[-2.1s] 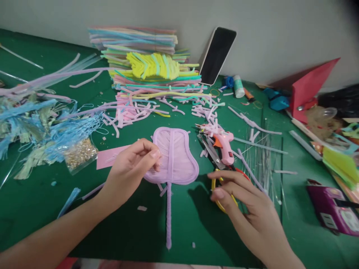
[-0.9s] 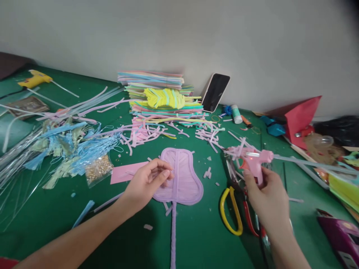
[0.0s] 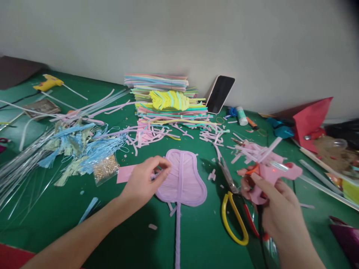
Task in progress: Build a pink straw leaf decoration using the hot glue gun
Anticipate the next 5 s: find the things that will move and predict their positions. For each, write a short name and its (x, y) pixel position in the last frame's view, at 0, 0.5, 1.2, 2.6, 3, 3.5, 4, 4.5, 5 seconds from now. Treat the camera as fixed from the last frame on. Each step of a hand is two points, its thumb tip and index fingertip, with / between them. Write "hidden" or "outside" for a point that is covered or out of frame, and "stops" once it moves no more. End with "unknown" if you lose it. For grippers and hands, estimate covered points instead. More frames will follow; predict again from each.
pink hot glue gun: (269, 175) (256, 176) (254, 175) (258, 177) (257, 177) (256, 178) (250, 172) (248, 171) (251, 168)
left hand: (169, 169)/(169, 169) (173, 179)/(173, 175) (127, 126)/(126, 128) (180, 197)/(185, 201) (181, 197)/(185, 200) (183, 193)/(182, 196) (183, 150)/(183, 153) (181, 149)/(184, 151) (182, 154)/(182, 149)
right hand: (249, 173)/(249, 176) (239, 175)/(238, 178) (238, 176)/(234, 177) (243, 178)/(239, 182) (242, 178)/(241, 182) (241, 179)/(237, 180) (239, 177)/(237, 181) (239, 178)/(234, 180) (240, 176)/(237, 178)

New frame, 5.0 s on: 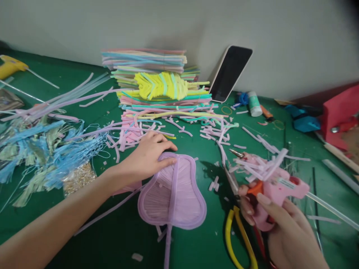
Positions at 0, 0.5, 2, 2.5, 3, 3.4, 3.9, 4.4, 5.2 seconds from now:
pink hot glue gun: (274, 191) (270, 190) (269, 197) (268, 198) (266, 196) (265, 195) (266, 195) (265, 197) (268, 196)
left hand: (176, 160)/(177, 151) (179, 152)/(178, 153) (70, 135)/(75, 135) (82, 164)/(91, 152) (76, 146)/(80, 150) (70, 143)/(77, 132) (86, 123)/(94, 122) (90, 122)/(95, 126) (159, 212)/(163, 212)
right hand: (254, 196)/(248, 194) (250, 194)/(243, 193) (247, 200)/(250, 205) (243, 201)/(241, 195) (242, 200)/(242, 200) (244, 201)/(240, 196) (244, 202)/(241, 196) (245, 202)/(242, 200) (248, 200)/(237, 195)

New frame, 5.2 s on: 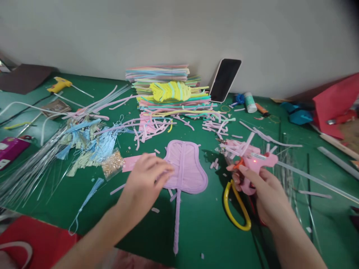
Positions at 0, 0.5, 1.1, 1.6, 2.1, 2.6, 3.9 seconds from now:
left hand: (172, 170)/(175, 171) (183, 140)/(182, 142) (182, 137)/(183, 140) (183, 139)/(184, 141) (184, 141)/(187, 144) (184, 141)/(187, 141) (177, 166)/(178, 166)
right hand: (238, 165)/(232, 168) (242, 158)/(254, 174) (195, 146)/(192, 145) (195, 140)/(192, 143) (210, 156)/(207, 157) (209, 154)/(206, 154) (216, 161)/(214, 161)

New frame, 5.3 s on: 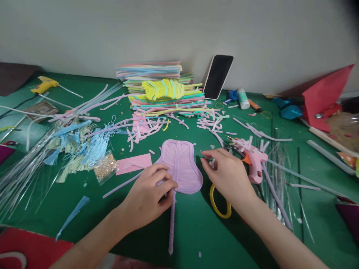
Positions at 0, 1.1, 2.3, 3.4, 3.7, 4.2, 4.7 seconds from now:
left hand: (171, 189)/(179, 189) (168, 182)/(175, 180) (170, 188)/(173, 193) (172, 191)/(174, 195) (171, 193)/(174, 199) (157, 174)/(164, 172) (157, 174)/(164, 172)
right hand: (205, 160)/(201, 157) (206, 171)/(201, 167) (176, 186)/(171, 185) (178, 193)/(174, 192) (179, 194)/(174, 193) (180, 191)/(175, 192) (180, 190)/(174, 190)

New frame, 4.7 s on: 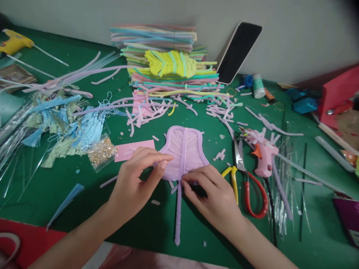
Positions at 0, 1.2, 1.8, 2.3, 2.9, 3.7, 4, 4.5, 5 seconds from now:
left hand: (165, 163)/(172, 162) (167, 161)/(173, 158) (186, 129)/(186, 126) (177, 151)/(178, 149) (177, 150)/(178, 148) (180, 174)/(182, 177) (180, 176)/(185, 179) (179, 179)/(186, 177) (175, 181)/(186, 178)
right hand: (188, 181)/(183, 181) (188, 181)/(184, 182) (192, 182)/(187, 184) (196, 131)/(194, 133) (189, 129)/(187, 132) (206, 149)/(201, 147) (206, 169)/(199, 166) (189, 183)/(186, 183) (189, 181)/(186, 185)

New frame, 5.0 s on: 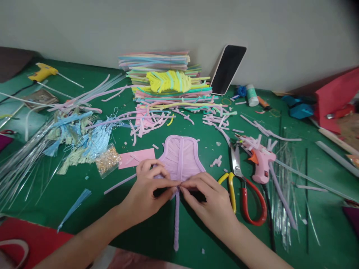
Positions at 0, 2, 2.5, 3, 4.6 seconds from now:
pink hot glue gun: (262, 158) (287, 142) (241, 144) (230, 137) (254, 137)
left hand: (173, 186)/(183, 183) (187, 133)/(184, 136) (177, 124)/(176, 128) (191, 139)/(195, 137) (191, 135)/(189, 137)
right hand: (185, 187)/(182, 190) (269, 145)/(278, 151) (217, 148)/(226, 165) (212, 139)/(215, 144) (233, 139)/(228, 147)

